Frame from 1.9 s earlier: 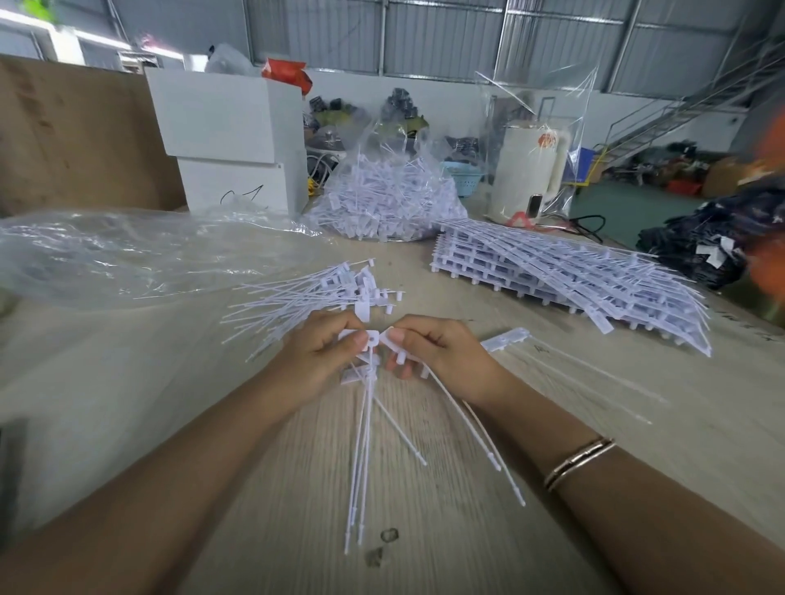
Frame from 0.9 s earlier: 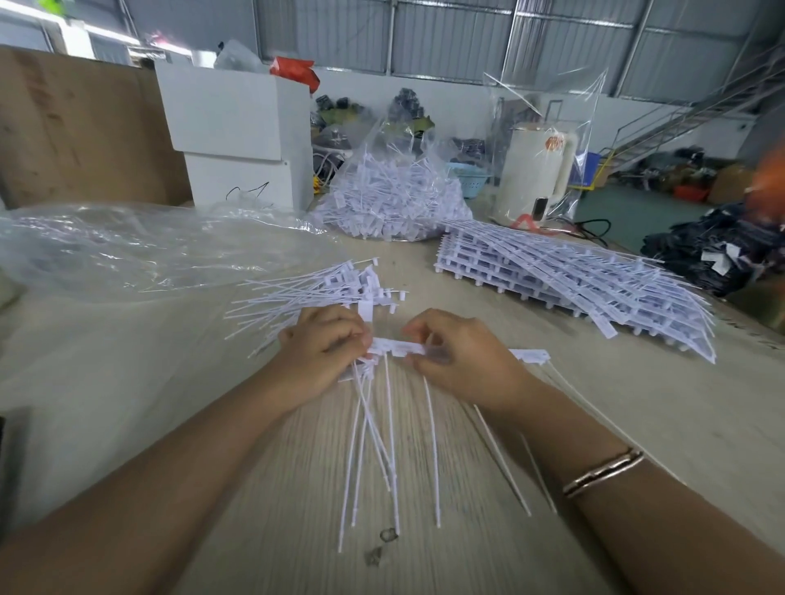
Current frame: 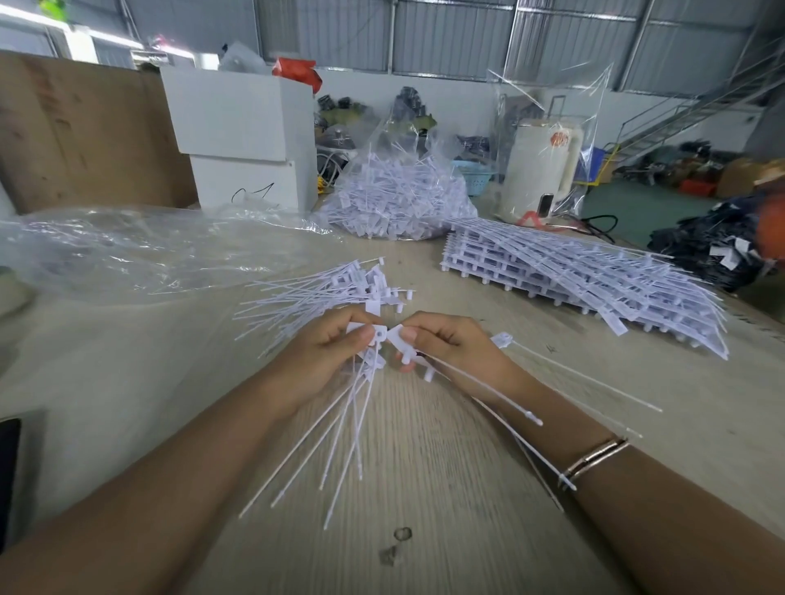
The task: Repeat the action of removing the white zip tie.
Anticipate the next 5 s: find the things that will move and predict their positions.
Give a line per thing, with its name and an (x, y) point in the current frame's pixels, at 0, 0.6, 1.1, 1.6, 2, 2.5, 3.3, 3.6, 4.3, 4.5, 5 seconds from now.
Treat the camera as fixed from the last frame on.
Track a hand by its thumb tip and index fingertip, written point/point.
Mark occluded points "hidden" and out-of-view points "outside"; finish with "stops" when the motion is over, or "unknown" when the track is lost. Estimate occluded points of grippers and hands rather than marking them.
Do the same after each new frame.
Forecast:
white zip tie strip: (435, 353) (459, 354) (433, 349) (503, 340) (435, 344) (420, 346) (416, 348) (446, 340) (431, 345) (410, 341) (463, 334)
left hand: (377, 330)/(387, 335) (385, 325)/(389, 332) (390, 346)/(385, 349) (375, 330)/(372, 337) (389, 337)/(395, 332) (388, 339)/(382, 344) (373, 326)/(383, 334) (379, 330)/(367, 344) (383, 329)/(385, 343) (390, 337)/(393, 339) (386, 331)/(365, 330)
right hand: (400, 330)/(388, 346) (382, 354)/(398, 322) (394, 352)/(397, 341) (447, 321)/(446, 318) (370, 353)/(376, 321) (393, 349)/(396, 338) (401, 323)/(394, 342) (409, 340)/(415, 332) (409, 349)/(410, 333) (398, 340)/(393, 332) (431, 331)/(433, 316)

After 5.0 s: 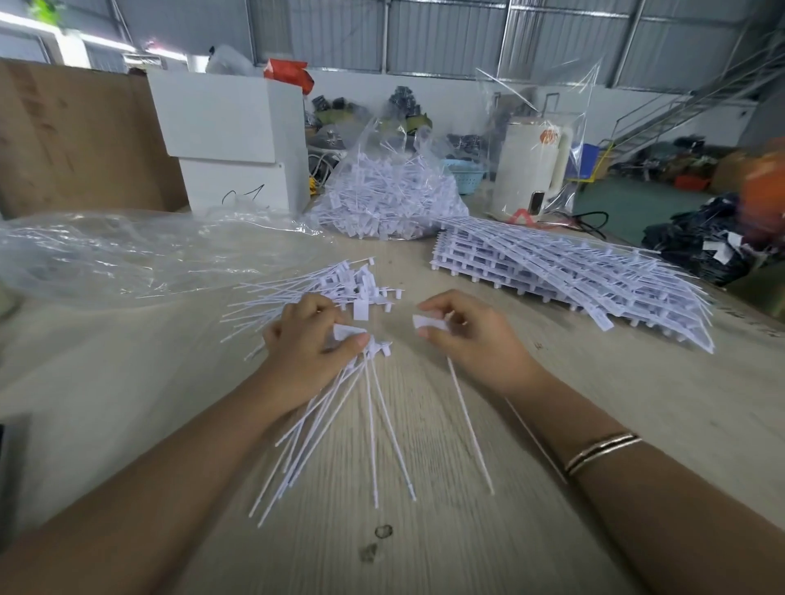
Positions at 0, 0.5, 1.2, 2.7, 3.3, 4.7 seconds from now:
white zip tie strip: (448, 331) (390, 331) hidden hidden hidden hidden
bunch of loose white zip ties: (342, 390) (342, 390) (342, 390) (320, 270) (326, 282) (320, 298)
left hand: (371, 330)/(350, 330) (357, 325)/(365, 342) (362, 314)/(346, 331) (324, 274)/(316, 270) (340, 263)/(336, 265) (321, 275)/(337, 271)
right hand: (416, 329)/(417, 314) (388, 345)/(386, 328) (410, 311)/(411, 302) (460, 334)/(428, 331) (494, 308)/(469, 296) (471, 317)/(441, 310)

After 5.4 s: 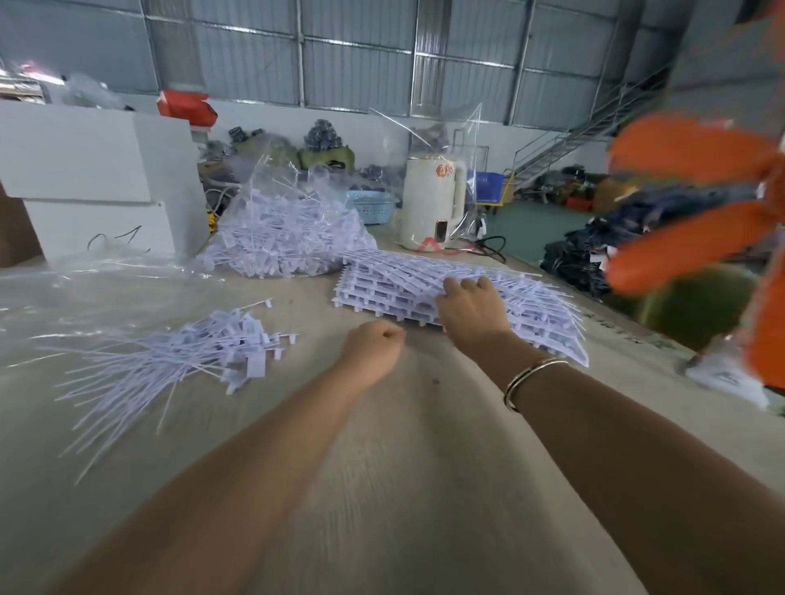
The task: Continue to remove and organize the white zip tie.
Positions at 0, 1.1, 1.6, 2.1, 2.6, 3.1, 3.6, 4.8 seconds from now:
white zip tie strip: (451, 294) (350, 334) (374, 335) (249, 362) (256, 399) (354, 393) (384, 389) (374, 398)
left hand: (399, 330)/(406, 341) (349, 299)/(346, 328) (342, 284)/(348, 294) (270, 289)/(273, 289) (312, 361)/(317, 367) (244, 408)/(258, 377) (247, 397)/(241, 411) (244, 377)/(273, 408)
right hand: (452, 307)/(444, 301) (427, 303)/(422, 284) (410, 293)/(396, 276) (428, 273)/(408, 265) (348, 353)/(312, 336) (395, 359)/(365, 335) (278, 409)/(267, 374) (255, 413)/(255, 390)

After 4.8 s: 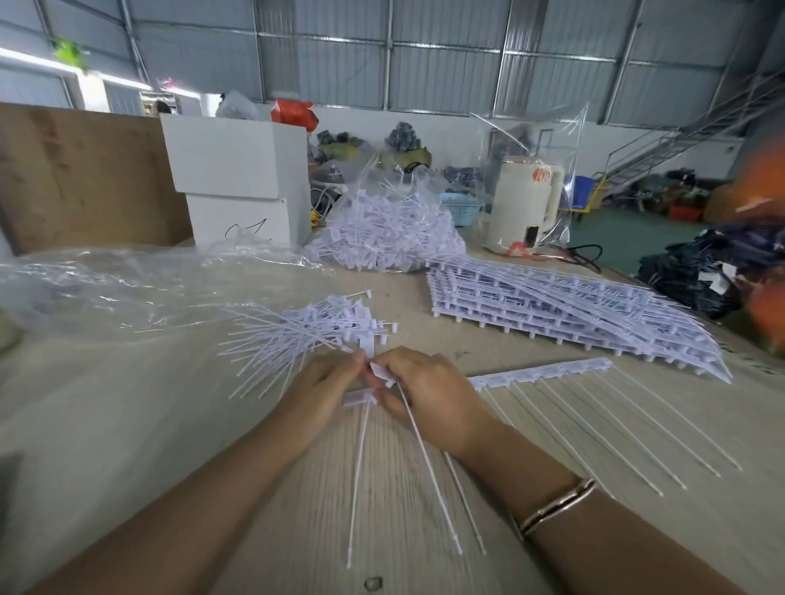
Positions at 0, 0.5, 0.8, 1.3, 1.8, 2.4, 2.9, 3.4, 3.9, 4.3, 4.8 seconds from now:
white zip tie strip: (491, 380) (486, 377) (518, 369) (473, 373) (480, 391) (505, 390) (471, 384) (515, 374) (454, 378) (455, 383) (455, 386)
left hand: (371, 350)/(392, 379) (375, 372)/(369, 392) (363, 371)/(362, 386) (372, 370)/(374, 384) (370, 374)/(372, 385) (363, 373)/(366, 377) (381, 370)/(367, 387) (361, 361)/(360, 379) (380, 365)/(368, 387) (381, 370)/(371, 380) (364, 354)/(369, 365)
right hand: (373, 382)/(372, 363) (385, 379)/(379, 365) (419, 350)/(419, 368) (364, 387)/(371, 353) (383, 385)/(387, 378) (395, 382)/(398, 365) (390, 393)/(396, 381) (432, 348)/(432, 352) (382, 388)/(380, 365) (399, 368)/(401, 394) (379, 383)/(384, 356)

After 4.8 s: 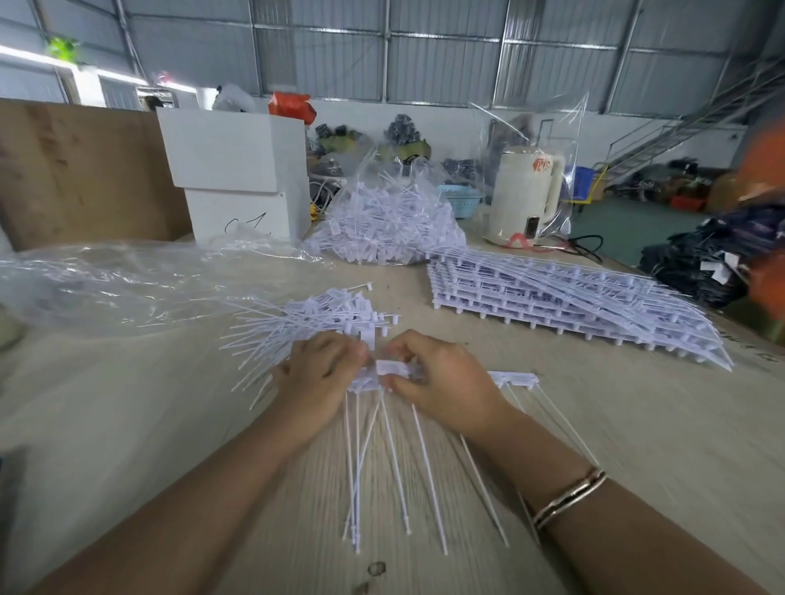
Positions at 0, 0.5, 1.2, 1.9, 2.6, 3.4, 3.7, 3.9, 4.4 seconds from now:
white zip tie strip: (456, 375) (436, 375) (432, 374) (451, 364) (415, 361) (414, 364) (394, 364) (391, 361) (429, 347)
left hand: (365, 345)/(370, 356) (374, 361)/(371, 366) (385, 355)/(380, 362) (364, 352)/(367, 361) (370, 351)/(372, 362) (356, 335)/(364, 342) (373, 354)/(370, 361) (377, 353)/(369, 365) (371, 345)/(360, 352)
right hand: (380, 373)/(385, 347) (390, 373)/(395, 372) (367, 377)/(361, 327) (413, 338)/(405, 357) (399, 369)/(391, 340) (383, 370)/(385, 341) (379, 379)/(377, 354) (391, 372)/(390, 354) (410, 348)/(412, 339)

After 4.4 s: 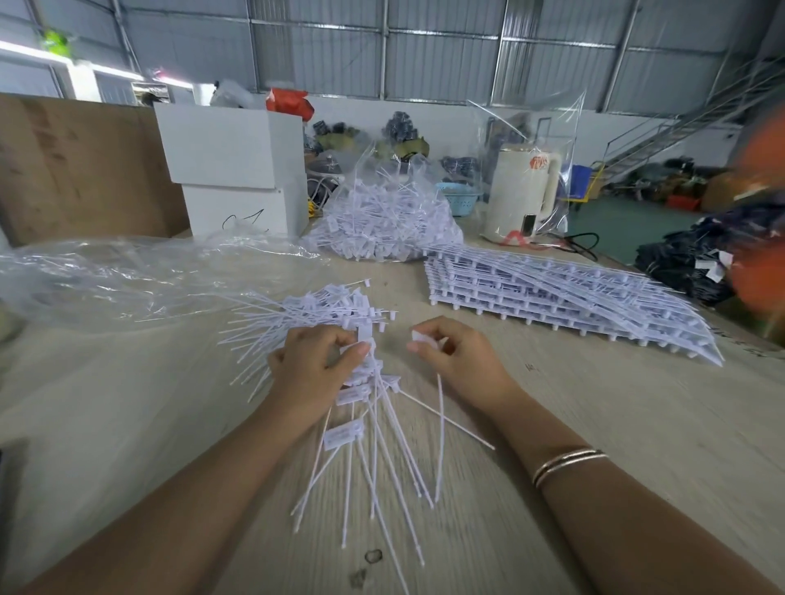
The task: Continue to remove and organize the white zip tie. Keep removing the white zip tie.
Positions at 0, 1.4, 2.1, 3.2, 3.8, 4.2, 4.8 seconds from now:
white zip tie strip: hidden (550, 285) (550, 285) (533, 263) (512, 256) (469, 344) (350, 340)
bunch of loose white zip ties: (368, 415) (369, 365) (327, 323) hidden hidden hidden hidden
left hand: (369, 341)/(358, 348) (335, 381)/(367, 327) (344, 339)/(356, 290) (448, 344)/(456, 340) (483, 287)/(496, 294) (434, 290)/(451, 295) (393, 308)/(393, 337)
right hand: (407, 343)/(409, 334) (456, 356)/(425, 345) (458, 354)/(426, 345) (520, 272)/(516, 269) (525, 254)/(520, 236) (499, 299)/(489, 292) (528, 291)/(504, 281)

